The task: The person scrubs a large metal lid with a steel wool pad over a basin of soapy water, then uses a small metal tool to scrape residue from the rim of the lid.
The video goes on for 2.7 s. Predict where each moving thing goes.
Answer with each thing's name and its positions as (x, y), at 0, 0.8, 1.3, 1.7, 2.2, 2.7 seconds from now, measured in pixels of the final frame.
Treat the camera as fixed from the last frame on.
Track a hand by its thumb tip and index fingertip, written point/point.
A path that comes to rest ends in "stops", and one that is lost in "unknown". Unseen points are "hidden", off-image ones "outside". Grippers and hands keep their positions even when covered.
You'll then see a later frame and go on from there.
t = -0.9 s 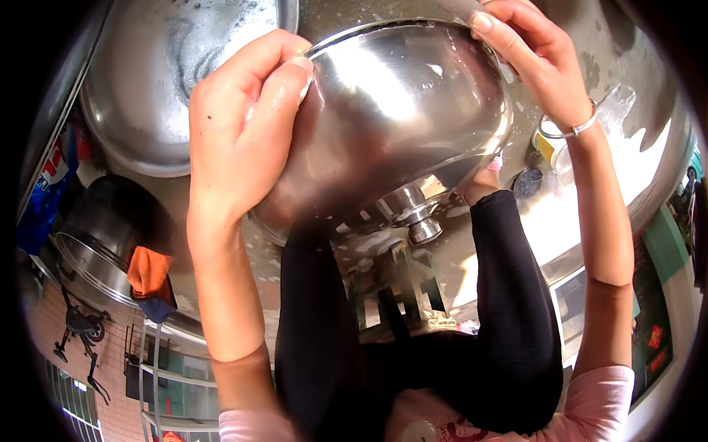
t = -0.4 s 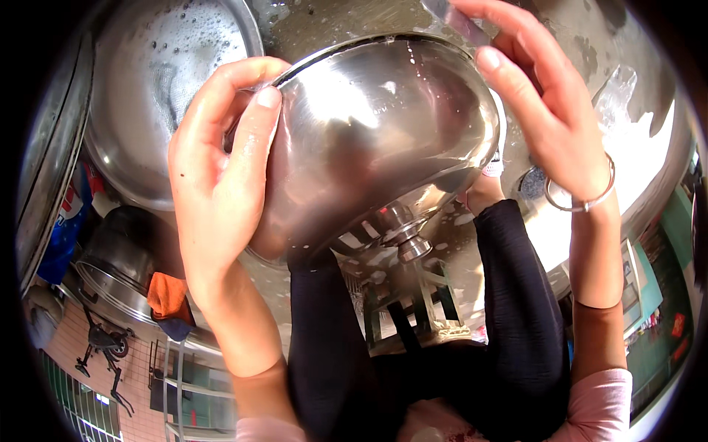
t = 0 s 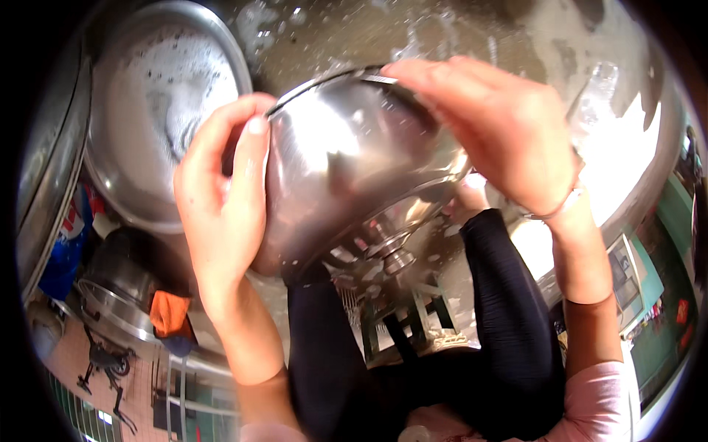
large domed steel lid with knob: (360, 171) (340, 195) (345, 198) (341, 213) (330, 209) (335, 201)
small flat metal scraper: (384, 80) hidden hidden hidden (317, 136) (328, 114)
left hand: (255, 119)/(264, 104) (247, 141)/(250, 131) (253, 143)/(256, 133) (252, 152)/(256, 141) (266, 151)/(266, 138) (261, 140)/(266, 129)
right hand: (453, 101)/(409, 72) (382, 140)/(366, 100) (377, 135)/(379, 115) (354, 146)/(353, 130) (363, 138)/(360, 126) (370, 113)/(368, 110)

